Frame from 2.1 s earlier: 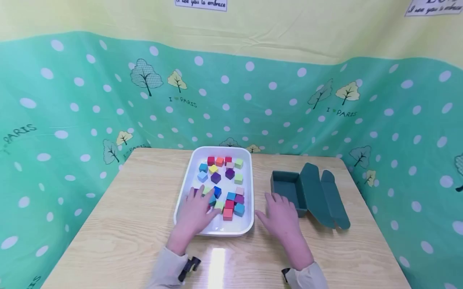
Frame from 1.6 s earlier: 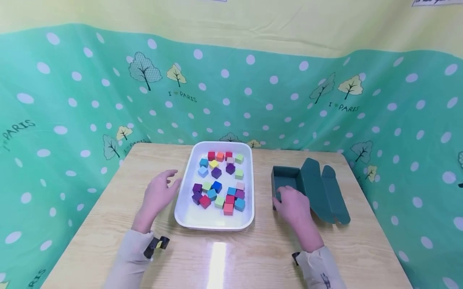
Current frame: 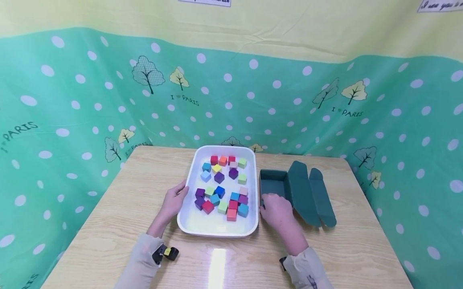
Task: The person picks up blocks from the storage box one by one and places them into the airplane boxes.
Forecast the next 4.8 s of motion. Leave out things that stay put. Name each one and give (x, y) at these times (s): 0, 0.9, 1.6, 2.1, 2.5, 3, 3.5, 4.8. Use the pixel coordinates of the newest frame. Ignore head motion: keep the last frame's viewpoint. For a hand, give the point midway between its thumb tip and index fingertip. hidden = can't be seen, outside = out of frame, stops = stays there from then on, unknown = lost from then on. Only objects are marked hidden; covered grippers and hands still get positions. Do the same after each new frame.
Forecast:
purple block: (233, 173) (233, 173) (231, 175) (246, 164) (265, 170) (266, 175) (264, 179) hidden
right hand: (259, 207) (227, 170) (227, 171) (245, 166) (264, 172) (264, 177) (262, 181) (236, 163)

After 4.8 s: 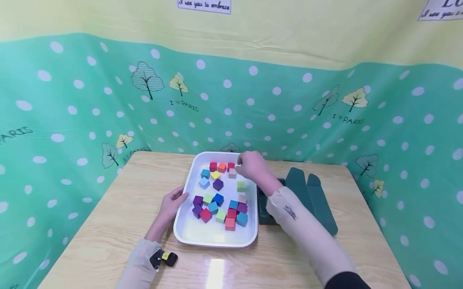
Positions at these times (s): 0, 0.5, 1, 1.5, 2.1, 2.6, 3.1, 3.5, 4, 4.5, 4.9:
pale pink block: (232, 173) (229, 174) (233, 170) (236, 165) (272, 175) (273, 181) (272, 187) (271, 188) (272, 186) (271, 188) hidden
right hand: (236, 169) (225, 171) (225, 171) (235, 168) (268, 174) (273, 184) (270, 190) (272, 192) (273, 193) (272, 195) (245, 171)

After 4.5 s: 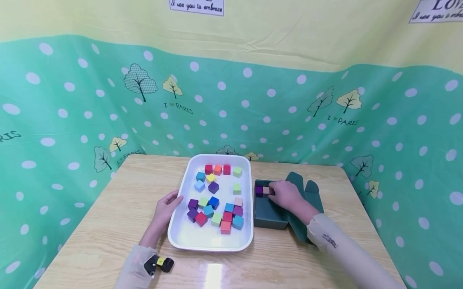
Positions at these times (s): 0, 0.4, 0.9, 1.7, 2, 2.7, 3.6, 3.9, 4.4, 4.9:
red block: (226, 169) (226, 169) (225, 170) (223, 167) (223, 162) (272, 175) (278, 186) (277, 188) (276, 192) (274, 192)
right hand: (268, 197) (241, 173) (221, 171) (221, 172) (221, 165) (269, 177) (278, 189) (277, 190) (275, 194) (275, 196)

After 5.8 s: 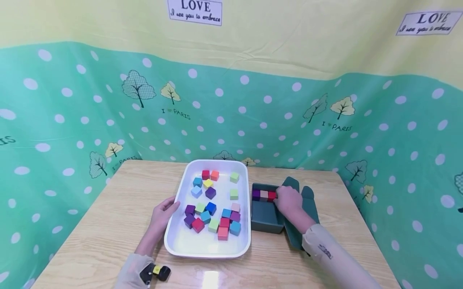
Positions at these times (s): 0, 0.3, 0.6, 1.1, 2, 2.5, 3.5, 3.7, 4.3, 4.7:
orange block: (215, 175) (215, 175) (215, 175) (213, 175) (214, 170) (243, 169) (259, 197) (262, 199) (260, 199) (259, 201)
right hand: (275, 202) (259, 191) (230, 178) (213, 174) (212, 174) (240, 171) (258, 201) (260, 202) stops

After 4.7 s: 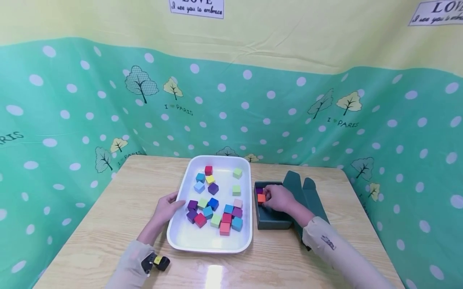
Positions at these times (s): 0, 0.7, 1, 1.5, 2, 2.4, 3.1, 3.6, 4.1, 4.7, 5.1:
red block: (208, 170) (208, 170) (208, 170) (208, 170) (206, 172) (205, 174) (226, 170) (259, 179) (276, 189) (271, 196) (269, 198)
right hand: (261, 202) (262, 204) (258, 199) (209, 169) (204, 176) (203, 176) (225, 173) (260, 183) (277, 193) (272, 201) (269, 201)

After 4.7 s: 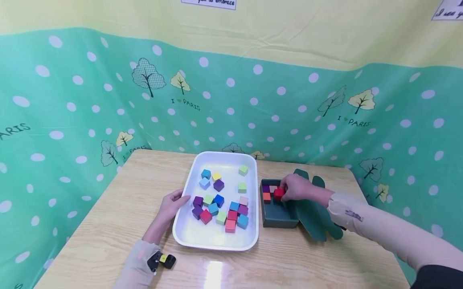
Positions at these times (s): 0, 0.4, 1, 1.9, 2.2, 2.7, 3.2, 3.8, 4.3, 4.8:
light green block: (243, 170) (243, 170) (243, 170) (243, 170) (243, 170) (242, 172) (241, 173) (245, 167) (273, 174) (283, 183)
right hand: (280, 198) (276, 198) (274, 197) (239, 166) (236, 166) (242, 171) (238, 172) (243, 169) (271, 178) (283, 186)

